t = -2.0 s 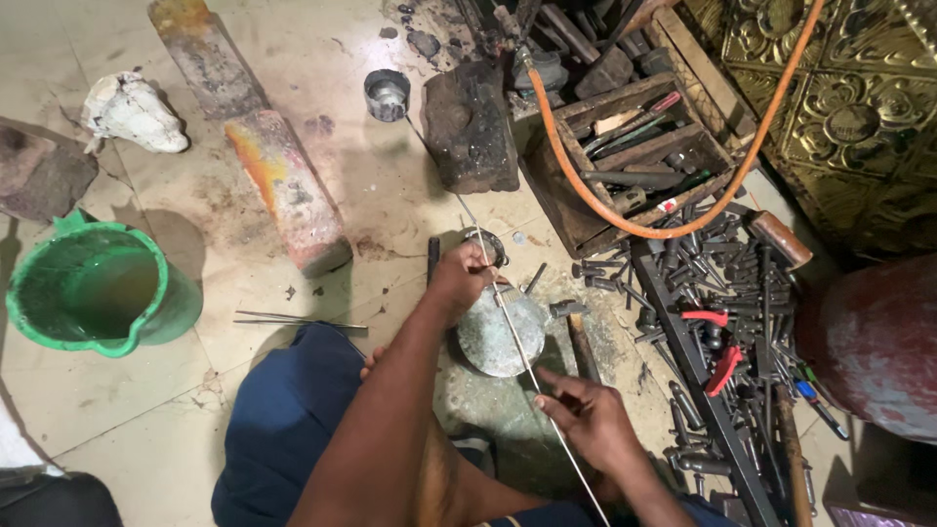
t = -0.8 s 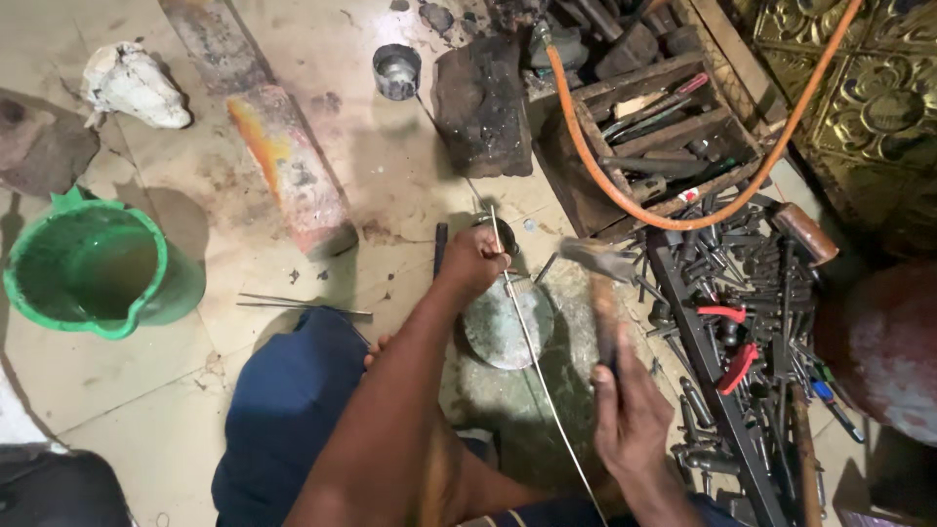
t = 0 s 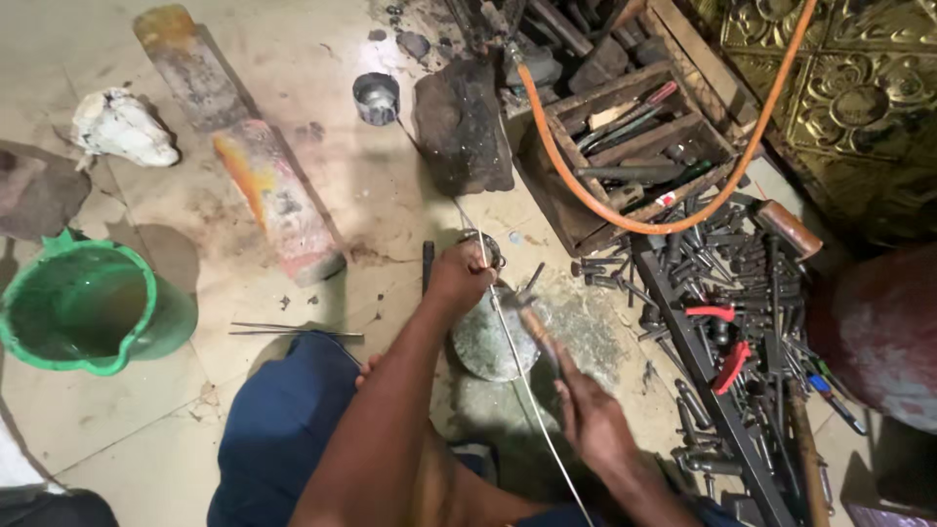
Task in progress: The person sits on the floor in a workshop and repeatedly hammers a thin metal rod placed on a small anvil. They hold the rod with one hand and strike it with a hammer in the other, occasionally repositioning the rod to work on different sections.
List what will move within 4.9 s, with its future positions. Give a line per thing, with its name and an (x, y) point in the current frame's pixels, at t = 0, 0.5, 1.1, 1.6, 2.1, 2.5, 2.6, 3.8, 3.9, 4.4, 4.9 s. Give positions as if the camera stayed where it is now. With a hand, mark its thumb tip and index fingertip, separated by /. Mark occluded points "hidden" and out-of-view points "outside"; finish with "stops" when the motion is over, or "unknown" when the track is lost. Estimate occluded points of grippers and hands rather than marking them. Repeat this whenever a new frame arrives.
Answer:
thin metal rod: (524, 381) (522, 383) (528, 378) (531, 376) (541, 371) (535, 375) (533, 376) (522, 375) (522, 382) (519, 381) (514, 376)
wooden-handled hammer: (545, 341) (587, 342) (578, 348) (571, 358) (571, 358) (571, 358) (571, 358) (599, 323) (547, 341) (572, 331) (540, 339)
left hand: (491, 275)/(479, 271) (490, 275)/(479, 271) (495, 273)/(484, 269) (495, 271)/(487, 268) (503, 273)/(498, 265) (499, 274)/(495, 266) stops
right hand: (567, 392)/(566, 346) (588, 381)/(603, 344) (598, 388)/(597, 358) (542, 408)/(538, 414) (553, 396)/(540, 388) (549, 399)/(537, 392) (556, 395)/(543, 395) (606, 387)/(622, 349) (576, 395)/(565, 391) (590, 389)/(597, 351) (568, 399)/(571, 359)

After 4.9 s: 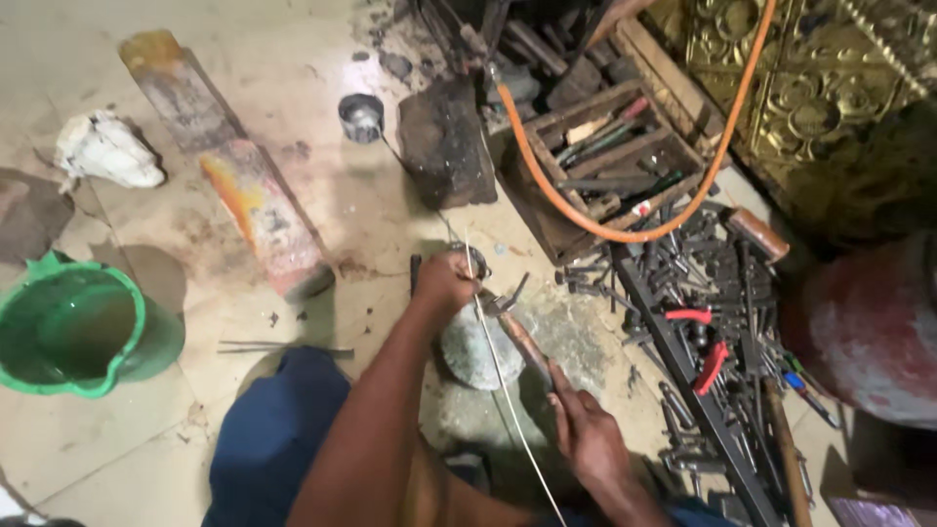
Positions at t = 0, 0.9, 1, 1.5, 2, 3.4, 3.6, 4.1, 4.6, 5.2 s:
thin metal rod: (504, 386) (515, 389) (519, 387) (528, 381) (524, 377) (515, 387) (508, 381) (505, 387) (509, 393) (502, 385)
wooden-handled hammer: (527, 348) (563, 356) (568, 362) (568, 362) (568, 362) (521, 348) (579, 322) (516, 348) (538, 352) (560, 341)
right hand: (557, 407)/(558, 367) (568, 393)/(572, 377) (540, 423)/(530, 406) (543, 413)/(535, 393) (542, 410)/(533, 392) (560, 394)/(551, 350) (594, 388)/(600, 348) (562, 406)/(547, 364) (561, 403)/(561, 364) (575, 386)/(574, 354)

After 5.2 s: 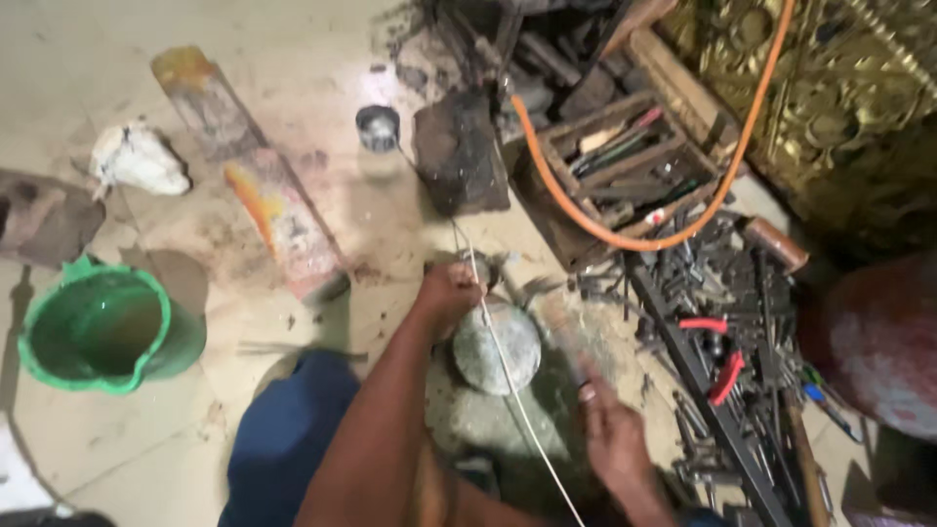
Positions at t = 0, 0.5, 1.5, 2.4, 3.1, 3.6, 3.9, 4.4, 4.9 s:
thin metal rod: (514, 391) (513, 391) (529, 386) (576, 354) (528, 309) (607, 318) (576, 319) (502, 327) (510, 326)
wooden-handled hammer: (572, 348) (587, 367) (598, 410) stops
left hand: (482, 291)/(478, 287) (486, 291)/(482, 286) (492, 281)/(491, 280) (562, 333)/(583, 333) (634, 403)/(615, 397) (486, 305)/(492, 287) (490, 322)/(491, 324) (516, 406)/(526, 400) (514, 399)/(514, 391)
right hand: (587, 393)/(587, 362) (608, 397)/(607, 378) (552, 421)/(537, 419) unknown

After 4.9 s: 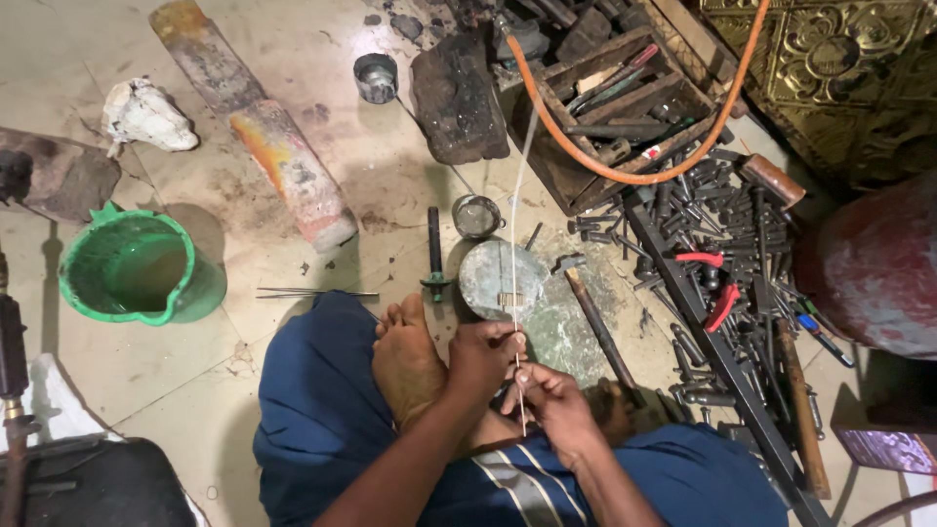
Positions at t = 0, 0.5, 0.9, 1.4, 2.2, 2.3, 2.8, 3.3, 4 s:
thin metal rod: (514, 272) (506, 257) (518, 253) (511, 244) stops
wooden-handled hammer: (596, 322) (596, 322) (596, 322) (596, 322) (596, 322) (596, 322) (596, 322) (594, 315) (573, 330)
right hand: (518, 376)/(506, 388) (517, 362)/(509, 374) (513, 362)/(499, 368) (508, 358)/(493, 364) (513, 383)/(510, 384) (511, 387)/(507, 387) (508, 392)/(503, 388) (591, 349)/(610, 338) (614, 370)/(613, 341)

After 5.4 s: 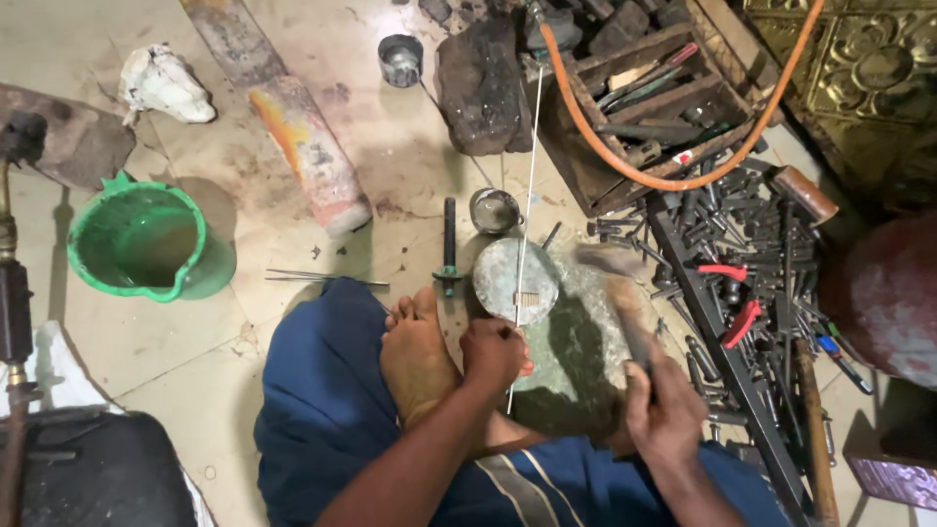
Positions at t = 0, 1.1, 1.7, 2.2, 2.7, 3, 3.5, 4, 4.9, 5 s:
thin metal rod: (524, 240) (526, 234) (526, 245) (508, 237) (502, 237) (512, 229) (670, 267) (660, 373) (584, 411) (584, 416)
wooden-handled hammer: (630, 319) (570, 327) (597, 326) (586, 349) (563, 327) (599, 304) (622, 356) (636, 360) stops
left hand: (519, 331)/(525, 338) (514, 332)/(523, 334) (520, 333)/(528, 338) (519, 329)/(526, 334) (516, 327)/(524, 332) (518, 322)/(526, 324) (461, 273)/(485, 246) (564, 297)/(552, 300) (527, 302)/(539, 315) (526, 304)/(537, 318)
right hand: (622, 366)/(631, 333) (605, 373)/(609, 344) (614, 373)/(622, 346) (608, 398)/(612, 381) (580, 365)/(572, 362) (592, 354)/(598, 346) (635, 386)/(635, 389) (633, 365)/(635, 334) (595, 441)/(596, 414) (591, 445)/(593, 418)

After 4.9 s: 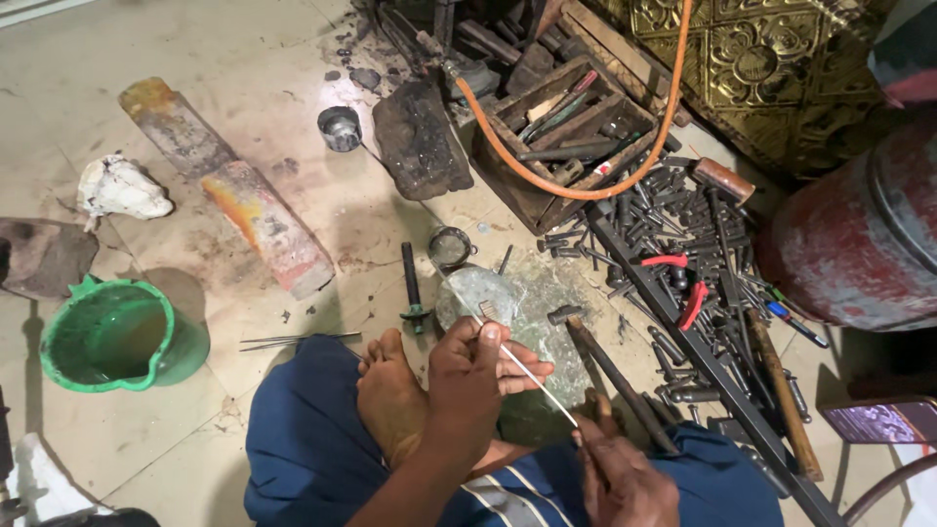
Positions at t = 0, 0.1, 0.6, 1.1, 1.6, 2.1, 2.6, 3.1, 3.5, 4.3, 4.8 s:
thin metal rod: (568, 419) (569, 424) (546, 405) (531, 270) (529, 334) (530, 350) (535, 336) (534, 329) (536, 349) (535, 354) (507, 296)
wooden-handled hammer: (612, 372) (612, 372) (612, 372) (612, 372) (612, 372) (612, 372) (612, 372) (612, 372) (612, 372) (631, 328) (645, 335)
left hand: (494, 326)/(508, 336) (493, 328)/(507, 339) (484, 315)/(497, 326) (501, 310)/(490, 298) (445, 269)/(439, 265) (468, 316)/(461, 299) (470, 273)/(465, 273) (479, 277)/(468, 278) (460, 264)/(453, 263) (465, 267)/(462, 261) (446, 247)/(443, 247)
right hand: (586, 446)/(582, 420) (585, 451)/(581, 424) (562, 430)/(562, 413) (561, 320)/(555, 304) (513, 323)/(511, 313) (513, 343)/(511, 323) (524, 327)/(517, 322) (524, 323)/(520, 308) (558, 365)/(544, 351) (632, 331)/(635, 306) (555, 330)/(553, 330)

